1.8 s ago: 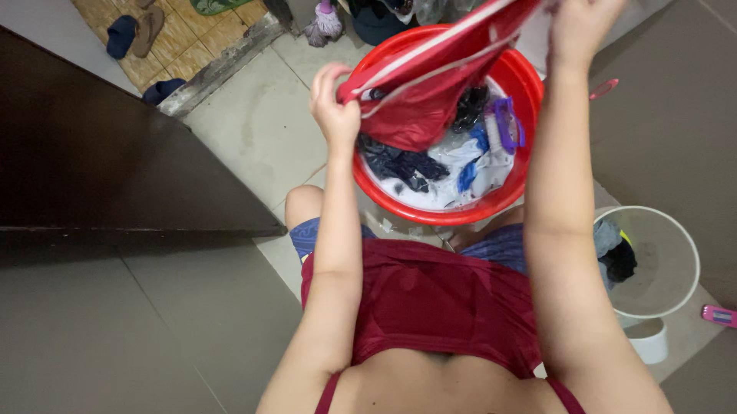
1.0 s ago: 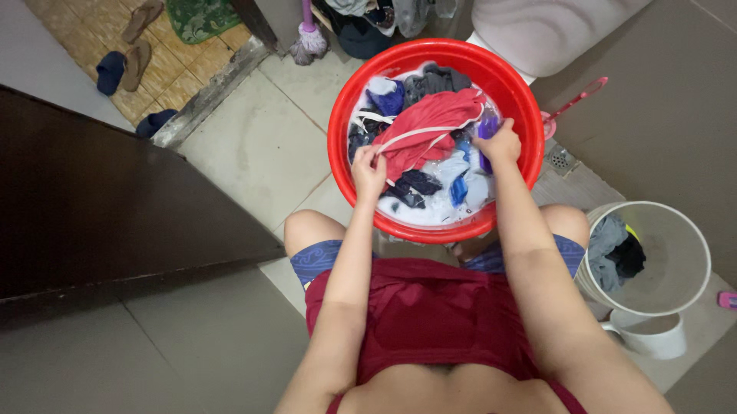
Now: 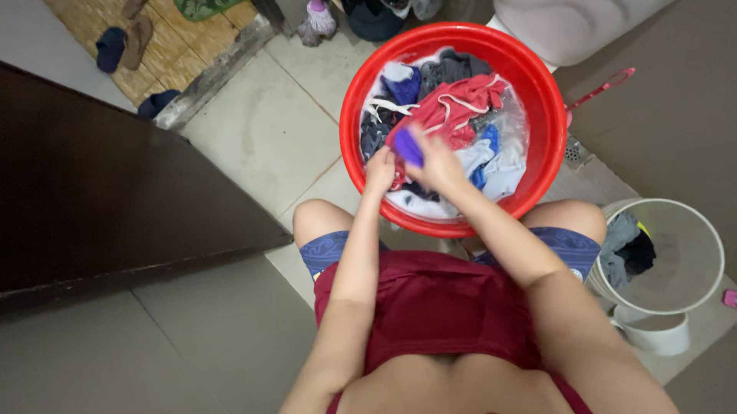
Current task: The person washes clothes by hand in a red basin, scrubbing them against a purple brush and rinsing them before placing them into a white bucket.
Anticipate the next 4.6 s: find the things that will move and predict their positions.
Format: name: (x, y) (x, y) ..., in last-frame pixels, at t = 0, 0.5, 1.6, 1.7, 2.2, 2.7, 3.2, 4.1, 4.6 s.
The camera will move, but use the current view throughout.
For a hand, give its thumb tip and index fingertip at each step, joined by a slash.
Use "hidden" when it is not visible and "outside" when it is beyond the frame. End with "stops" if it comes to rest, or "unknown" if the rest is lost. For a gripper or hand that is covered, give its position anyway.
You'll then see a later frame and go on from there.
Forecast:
red garment with white trim: (447, 113) (424, 125) (432, 122) (431, 125) (428, 132) (434, 117) (429, 114) (416, 126) (419, 130)
purple scrub brush: (409, 147) (438, 125) (503, 115) (498, 117) (496, 120) (409, 148) (422, 140) (431, 134) (446, 132)
left hand: (392, 151)/(392, 155) (392, 153)/(393, 156) (378, 148)/(383, 134) (383, 147)/(388, 139) (375, 135)/(378, 133) (367, 146)/(397, 147) (367, 145)/(396, 149) (364, 146)/(394, 147) (369, 148)/(385, 150)
right hand: (423, 155)/(434, 112) (432, 150)/(438, 106) (487, 118)/(524, 93) (483, 125)/(509, 100) (476, 133)/(490, 110) (410, 167)/(404, 141) (417, 164)/(415, 133) (421, 157)/(421, 126) (434, 151)/(438, 122)

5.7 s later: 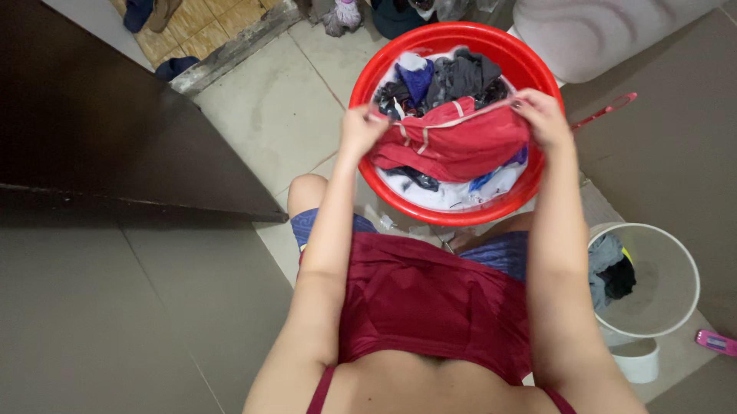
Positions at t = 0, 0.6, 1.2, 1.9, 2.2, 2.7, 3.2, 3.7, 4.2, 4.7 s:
red garment with white trim: (451, 143) (445, 137) (442, 140) (422, 143) (435, 140) (433, 141) (424, 147) (447, 139) (440, 141) (436, 144)
purple scrub brush: (521, 154) (500, 119) (501, 131) (432, 121) (456, 126) (448, 121) (434, 122) (508, 99) (500, 107) (460, 103)
left hand: (385, 117)/(381, 103) (405, 131)/(398, 122) (400, 122)/(398, 118) (386, 117)/(394, 127) (378, 116)/(397, 132) (379, 115)/(397, 130) (381, 115)/(400, 132) (413, 145)/(402, 139) (396, 123)/(399, 126) (391, 118)/(401, 131)
right hand: (516, 105)/(512, 104) (488, 126)/(521, 115) (488, 127)/(518, 120) (429, 139)/(452, 105) (438, 139)/(461, 109) (438, 134)/(463, 110) (427, 138)/(448, 112) (491, 107)/(527, 87) (479, 124)/(491, 100) (447, 128)/(451, 107)

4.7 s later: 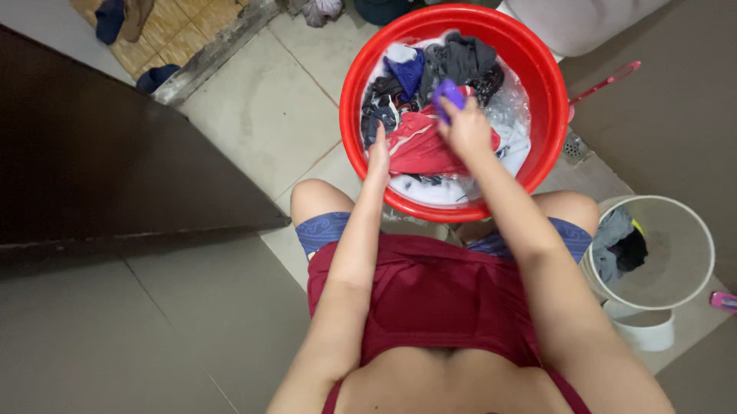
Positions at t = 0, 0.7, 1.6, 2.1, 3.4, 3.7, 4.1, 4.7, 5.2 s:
red garment with white trim: (428, 143) (429, 140) (438, 142) (428, 153) (426, 147) (424, 152) (418, 157) (432, 163) (405, 133)
purple scrub brush: (448, 101) (460, 115) (500, 107) (458, 118) (451, 116) (443, 129) (449, 131) (505, 134) (505, 134)
left hand: (378, 124)/(391, 134) (393, 132)/(404, 142) (395, 132)/(403, 131) (378, 132)/(409, 142) (372, 128)/(410, 138) (375, 129)/(410, 140) (380, 141)/(395, 148) (419, 127)/(420, 115) (423, 55)/(427, 49)
right hand: (438, 129)/(440, 106) (450, 137)/(452, 115) (486, 117)/(518, 73) (438, 139)/(438, 112) (437, 139)/(438, 109) (433, 150)/(436, 122) (435, 148)/(438, 123) (438, 113)/(436, 115) (420, 123)/(422, 111)

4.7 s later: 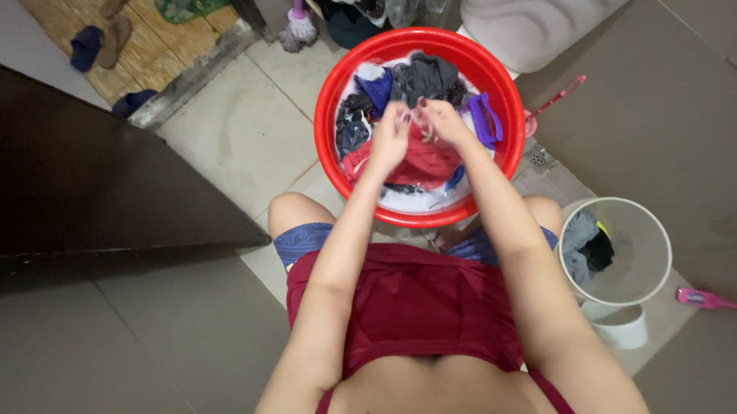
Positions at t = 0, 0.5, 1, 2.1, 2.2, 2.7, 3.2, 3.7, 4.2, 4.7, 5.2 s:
red garment with white trim: (417, 159) (387, 125) (404, 70) (391, 132) (395, 134) (388, 134) (388, 135) (384, 129) (401, 128) (393, 128) (384, 131)
purple scrub brush: (484, 121) (484, 121) (484, 121) (474, 119) (475, 120) (443, 117) (428, 118) (398, 135) (476, 93) (389, 148) (407, 126)
left hand: (403, 123)/(404, 111) (398, 44)/(402, 39) unknown
right hand: (422, 111)/(420, 114) (403, 117)/(404, 106) (501, 31)/(503, 25) (462, 123)/(487, 97) (460, 127)/(484, 97) (433, 139)/(438, 96) (424, 141)/(425, 101) (412, 151)/(405, 111) (466, 112)/(486, 68) (401, 161)/(399, 130) (410, 155)/(406, 127)

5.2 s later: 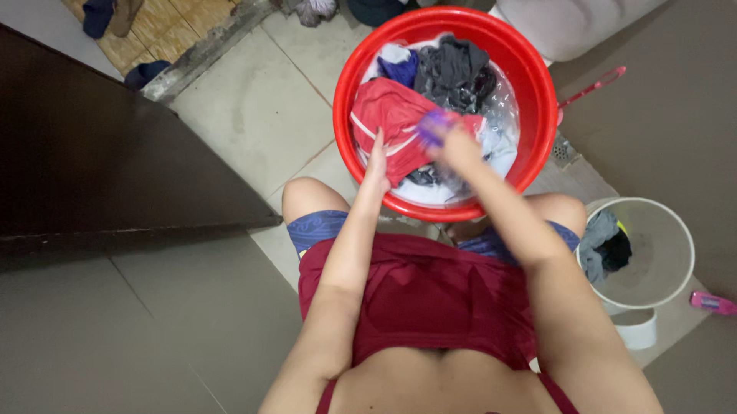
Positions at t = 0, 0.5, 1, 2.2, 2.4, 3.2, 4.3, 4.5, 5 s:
red garment with white trim: (401, 127) (401, 123) (398, 118) (424, 125) (417, 126) (420, 114) (404, 117) (416, 121) (421, 132)
purple scrub brush: (433, 129) (469, 113) (511, 117) (511, 117) (490, 105) (502, 89) (412, 117) (446, 115) (493, 90)
left hand: (378, 132)/(403, 137) (410, 148)/(415, 149) (354, 116)/(352, 104) (373, 114)/(363, 122) (385, 139)/(377, 144) (397, 119)/(395, 120) (376, 117)/(402, 134) (384, 122)/(405, 135) (413, 152)/(405, 149)
right hand: (428, 152)/(425, 123) (454, 130)/(457, 102) (450, 128)/(457, 127) (516, 95)/(524, 92) (492, 101)/(498, 89) (487, 99)/(521, 80) (419, 142)/(434, 111) (440, 139)/(457, 111) (486, 105)/(517, 66)

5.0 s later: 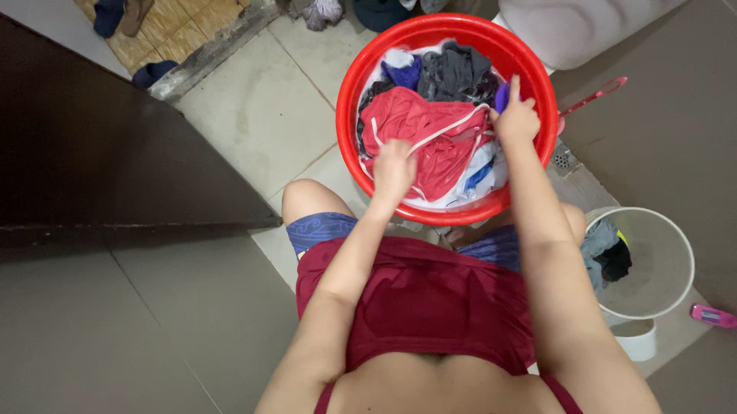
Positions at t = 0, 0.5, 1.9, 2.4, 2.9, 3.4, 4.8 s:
red garment with white trim: (426, 138) (421, 146) (416, 135) (412, 135) (428, 139) (425, 148) (408, 136)
purple scrub brush: (502, 100) (494, 106) (461, 119) (446, 117) (512, 96) (498, 117) (442, 125)
left hand: (417, 158)/(410, 154) (393, 146)/(390, 145) (379, 134)/(385, 130) (381, 135)/(386, 131) (405, 143)/(397, 135) (414, 123)/(412, 123) (377, 118)/(383, 124)
right hand: (489, 112)/(521, 75) (477, 118)/(498, 81) (442, 132)/(456, 87) (435, 136)/(443, 92) (488, 107)/(524, 68) (479, 128)/(499, 99) (435, 142)/(442, 120)

